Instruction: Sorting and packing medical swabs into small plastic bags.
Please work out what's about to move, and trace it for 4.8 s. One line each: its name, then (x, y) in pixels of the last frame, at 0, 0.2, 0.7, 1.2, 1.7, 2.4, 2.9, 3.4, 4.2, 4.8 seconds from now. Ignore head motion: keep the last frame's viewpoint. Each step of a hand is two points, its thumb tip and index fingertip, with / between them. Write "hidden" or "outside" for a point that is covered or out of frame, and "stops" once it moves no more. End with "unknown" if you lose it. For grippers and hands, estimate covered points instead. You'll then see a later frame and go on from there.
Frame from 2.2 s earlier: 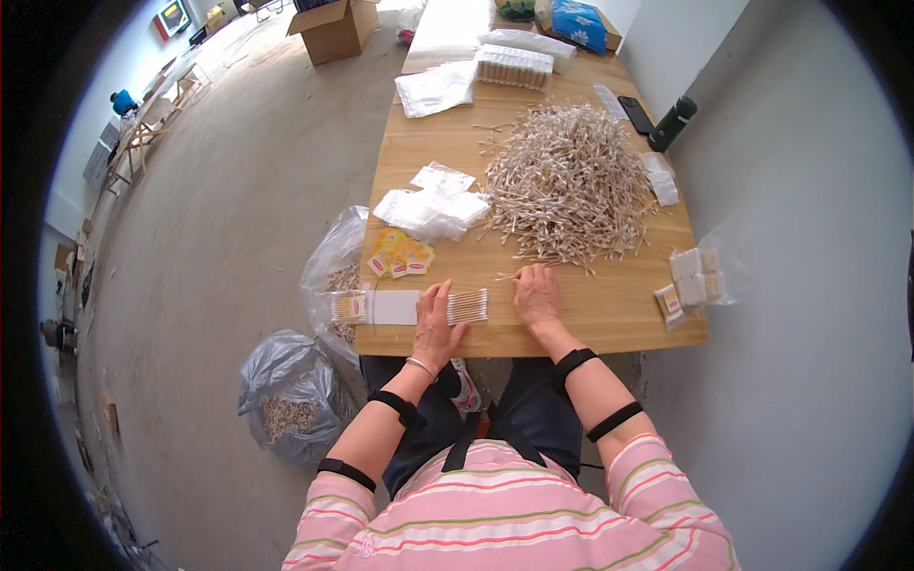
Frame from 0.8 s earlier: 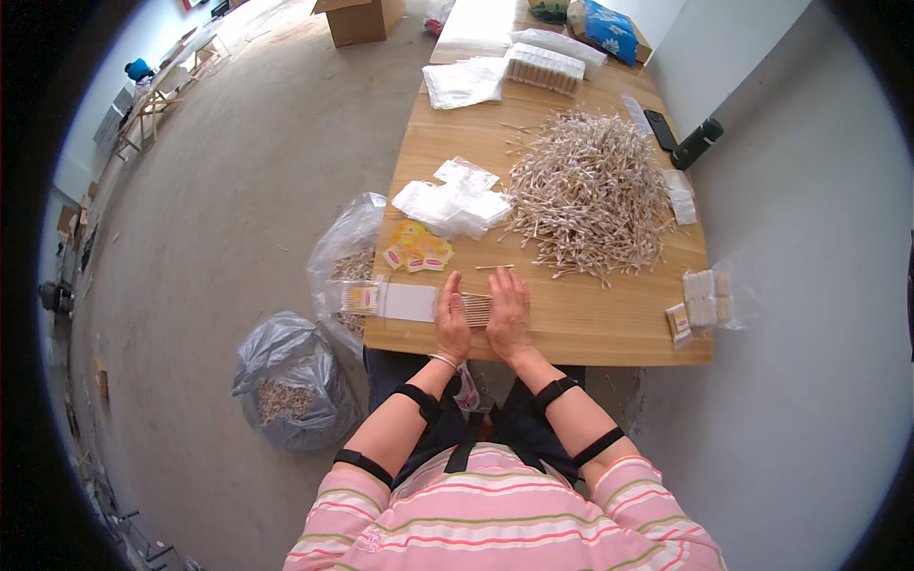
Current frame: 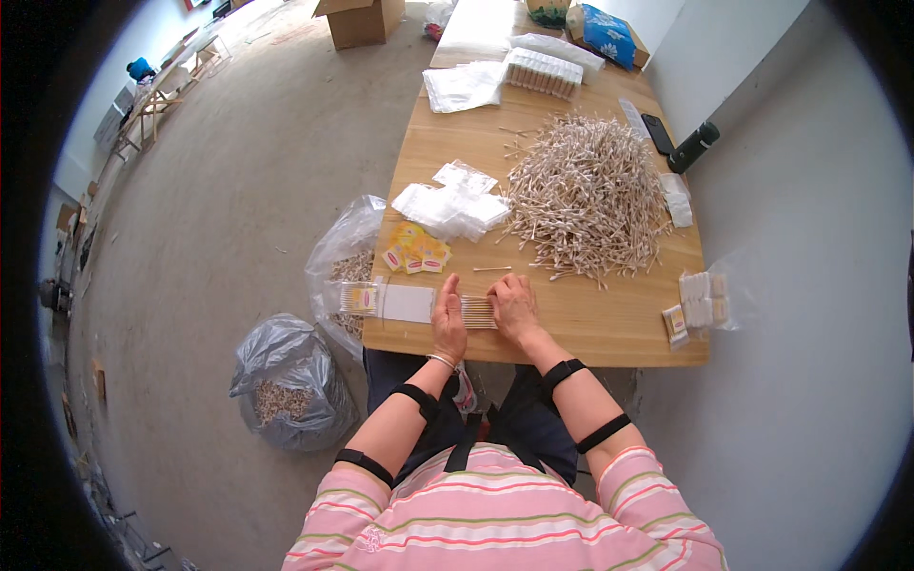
row of aligned cotton swabs: (477, 311) (476, 310) (476, 311) (478, 311) (472, 309) (471, 311) (466, 311) (428, 304) (398, 303) (387, 300)
right hand: (491, 297)/(490, 293) (490, 294)/(489, 292) (488, 303)/(489, 298) (490, 295)/(489, 295) (478, 318)/(488, 286) (461, 336)/(487, 294) (455, 332)/(484, 293) unknown

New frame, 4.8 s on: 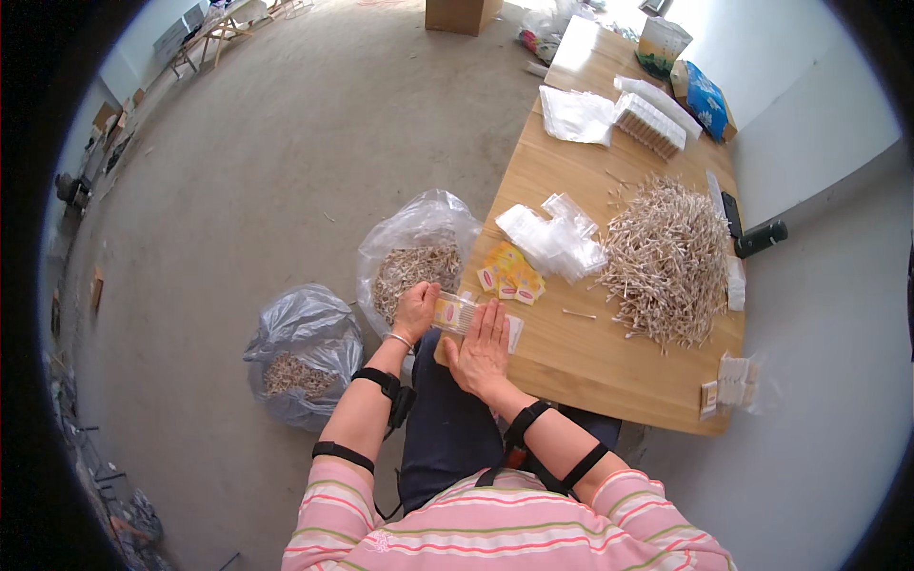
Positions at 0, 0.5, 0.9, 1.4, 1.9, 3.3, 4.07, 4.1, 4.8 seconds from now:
single cotton swab: (580, 314) (580, 314) (580, 314) (580, 314) (564, 334) (574, 356) (577, 351) (577, 351) hidden
left hand: (437, 283)/(431, 297) (440, 282)/(436, 295) (418, 277)/(433, 273) (429, 284)/(437, 277) (527, 342)/(536, 320) (554, 352)/(560, 341) (557, 350)/(558, 344) (557, 350)/(558, 344) (550, 348)/(560, 330)

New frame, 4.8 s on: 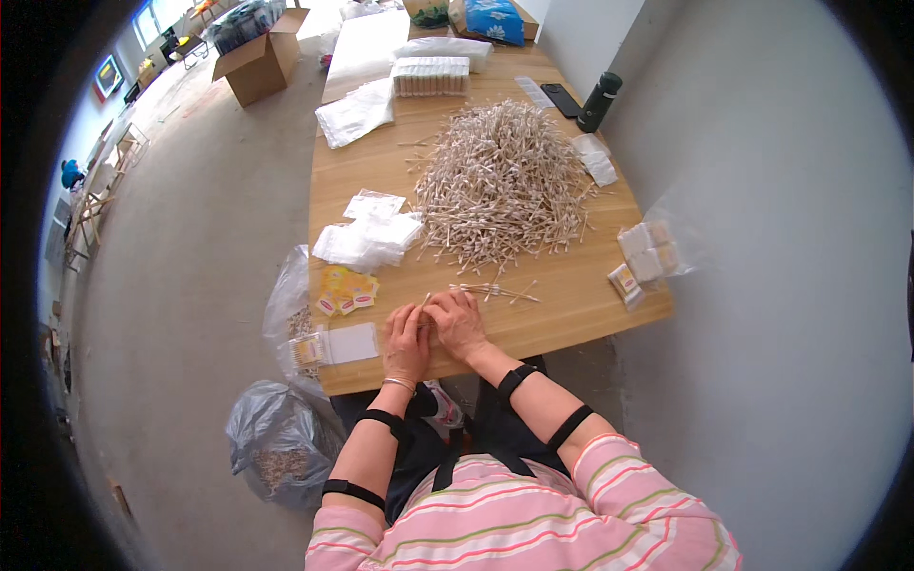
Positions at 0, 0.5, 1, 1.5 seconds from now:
few loose cotton swabs: (483, 290) (483, 290) (482, 288) (457, 283)
left hand: (424, 329)/(420, 309) (426, 328)/(422, 313) (431, 328)/(431, 323) (434, 330)/(433, 326)
right hand: (435, 316)/(427, 306) (437, 321)/(427, 307) (496, 302)/(497, 291) (465, 294)/(465, 286)

